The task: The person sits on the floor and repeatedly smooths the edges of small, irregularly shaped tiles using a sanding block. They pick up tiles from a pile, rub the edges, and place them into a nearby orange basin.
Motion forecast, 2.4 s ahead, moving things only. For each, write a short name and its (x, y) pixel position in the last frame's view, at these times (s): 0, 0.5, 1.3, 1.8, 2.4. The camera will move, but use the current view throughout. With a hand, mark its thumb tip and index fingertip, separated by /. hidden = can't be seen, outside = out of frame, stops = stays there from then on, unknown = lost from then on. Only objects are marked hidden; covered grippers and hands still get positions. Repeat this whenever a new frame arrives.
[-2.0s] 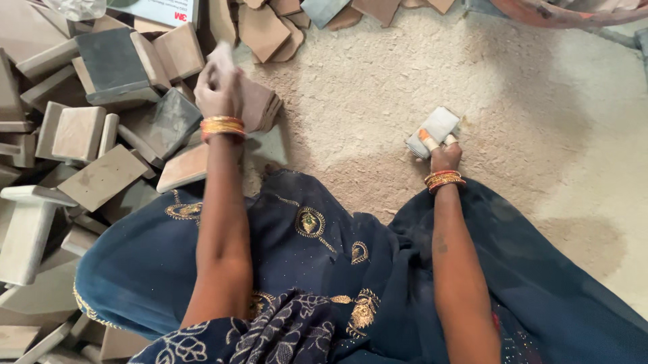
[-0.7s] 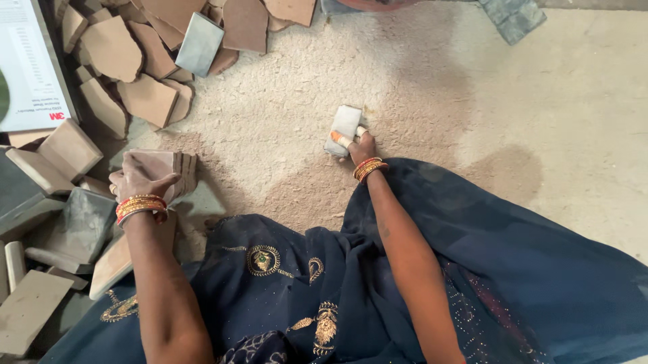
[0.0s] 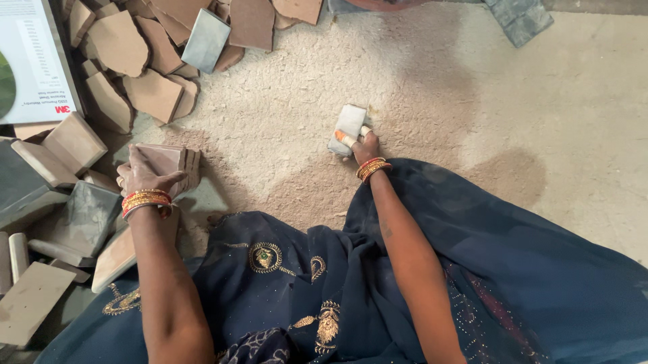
left hand: (187, 179)/(128, 145) (188, 179)/(130, 145) (239, 222)/(241, 214) (230, 208)/(231, 206) (243, 135)/(243, 135)
right hand: (340, 135)/(345, 131) (340, 135)/(345, 130) (338, 136)/(350, 137) (335, 136)/(352, 140) (333, 140)/(351, 143)

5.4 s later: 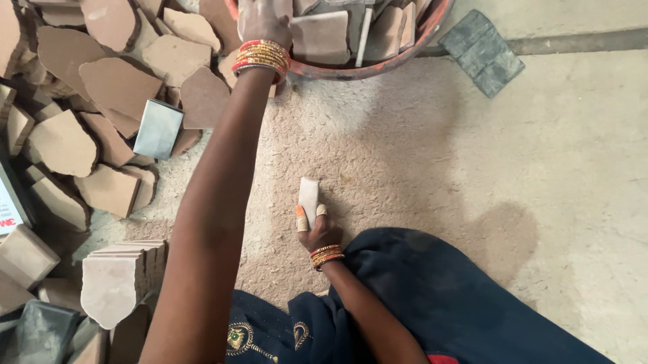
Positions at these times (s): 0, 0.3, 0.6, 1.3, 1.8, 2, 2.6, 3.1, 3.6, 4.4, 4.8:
folded grey sandpaper: (309, 198) (308, 198) (310, 197) (316, 196) (321, 189) (320, 187) (312, 169) (294, 202) (293, 210) (290, 205) (292, 203)
brown shield-shaped tile: (206, 98) (206, 98) (206, 98) (217, 97) (228, 103) (240, 124) (276, 202) stops
pinkish-grey tile with white edges: hidden (313, 55) (344, 44) (335, 42) stops
right hand: (299, 209)/(314, 206) (299, 211)/(315, 208) (300, 209)/(317, 206) (305, 207)/(325, 205) (312, 202)/(330, 199) (310, 198)/(329, 197) (302, 182)/(319, 171) (310, 212)/(300, 202) (314, 228)/(290, 211) (314, 223)/(290, 207) (316, 222)/(292, 204)

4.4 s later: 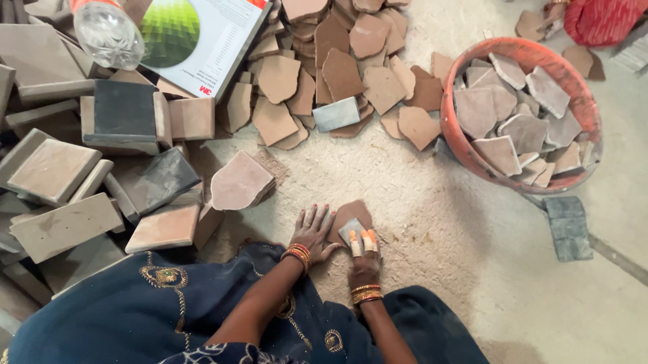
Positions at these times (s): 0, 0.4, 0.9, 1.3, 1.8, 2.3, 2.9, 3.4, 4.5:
folded grey sandpaper: (353, 233) (356, 232) (357, 232) (358, 231) (357, 230) (353, 235) (358, 224) (362, 213) (355, 230)
left hand: (339, 246)/(331, 211) (342, 245)/(335, 211) (342, 244)/(335, 211) (342, 244)/(335, 210) (342, 243)/(335, 210) (339, 247)/(333, 211) (337, 245)/(333, 209) (332, 247)/(332, 207) (327, 249)/(332, 205)
right hand: (360, 260)/(355, 234) (361, 260)/(358, 232) (362, 261)/(360, 234) (362, 261)/(361, 235) (360, 260)/(360, 235) (355, 260)/(354, 243) (355, 243)/(355, 230) (358, 231)/(357, 225) (353, 242)/(352, 236)

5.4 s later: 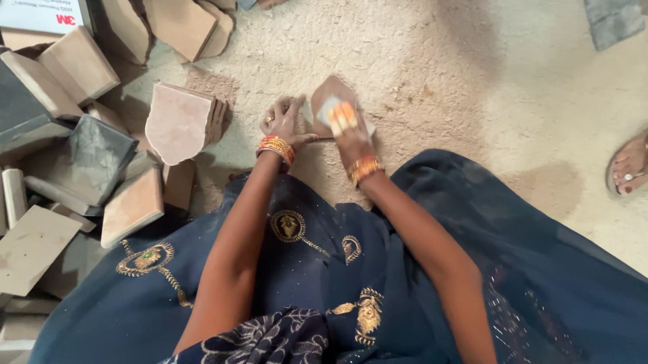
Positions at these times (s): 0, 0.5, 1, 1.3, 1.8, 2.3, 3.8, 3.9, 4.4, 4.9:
folded grey sandpaper: (339, 114) (337, 93) (335, 86) (339, 128) (347, 124) (336, 110) (343, 98) (343, 83) (343, 118) (340, 117)
left hand: (318, 144)/(304, 95) (324, 140)/(275, 91) (325, 141)/(272, 96) (324, 139)/(272, 97) (322, 140)/(271, 97) (321, 140)/(269, 95) (323, 131)/(272, 91) (321, 130)/(272, 89) (307, 51)/(307, 37) outside
right hand: (347, 128)/(333, 109) (330, 113)/(329, 107) (329, 112)/(333, 112) (337, 140)/(332, 121) (349, 135)/(342, 112) (338, 121)/(325, 105) (340, 114)/(338, 99) (338, 99)/(336, 85) (341, 135)/(338, 126) (339, 136)/(337, 129)

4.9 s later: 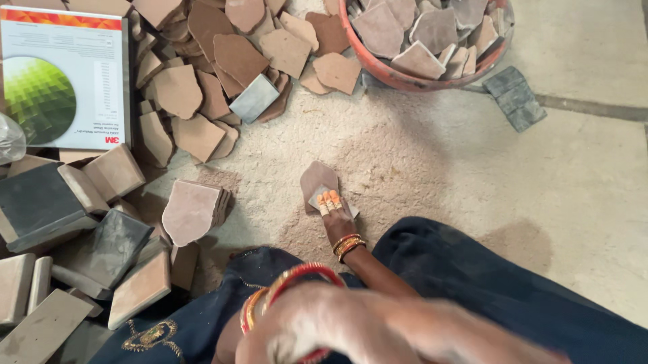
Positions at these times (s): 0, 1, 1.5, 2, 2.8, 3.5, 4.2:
folded grey sandpaper: (328, 201) (328, 202) (326, 206) (320, 187) (327, 211) (336, 207) (334, 207)
left hand: outside/(471, 333) (323, 239)/(280, 191) stops
right hand: (328, 218)/(326, 212) (330, 211)/(321, 201) (327, 213)/(316, 203) (319, 196)/(307, 187) (327, 218)/(315, 207) (338, 216)/(328, 206) (335, 219)/(327, 206)

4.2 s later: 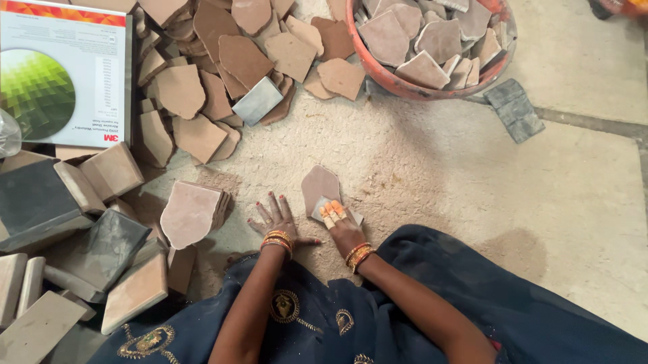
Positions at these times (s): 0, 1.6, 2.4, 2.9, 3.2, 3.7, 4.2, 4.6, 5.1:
folded grey sandpaper: (332, 212) (331, 203) (318, 199) (317, 203) (319, 204) (321, 194) (326, 210) (327, 176) (346, 190)
right hand: (333, 224)/(326, 211) (315, 207)/(311, 191) (309, 218)/(308, 202) (311, 231)/(313, 219) (313, 233)/(316, 222) (318, 202)/(312, 200) (320, 212)/(309, 198) (322, 187)/(317, 181) (344, 202)/(342, 198)

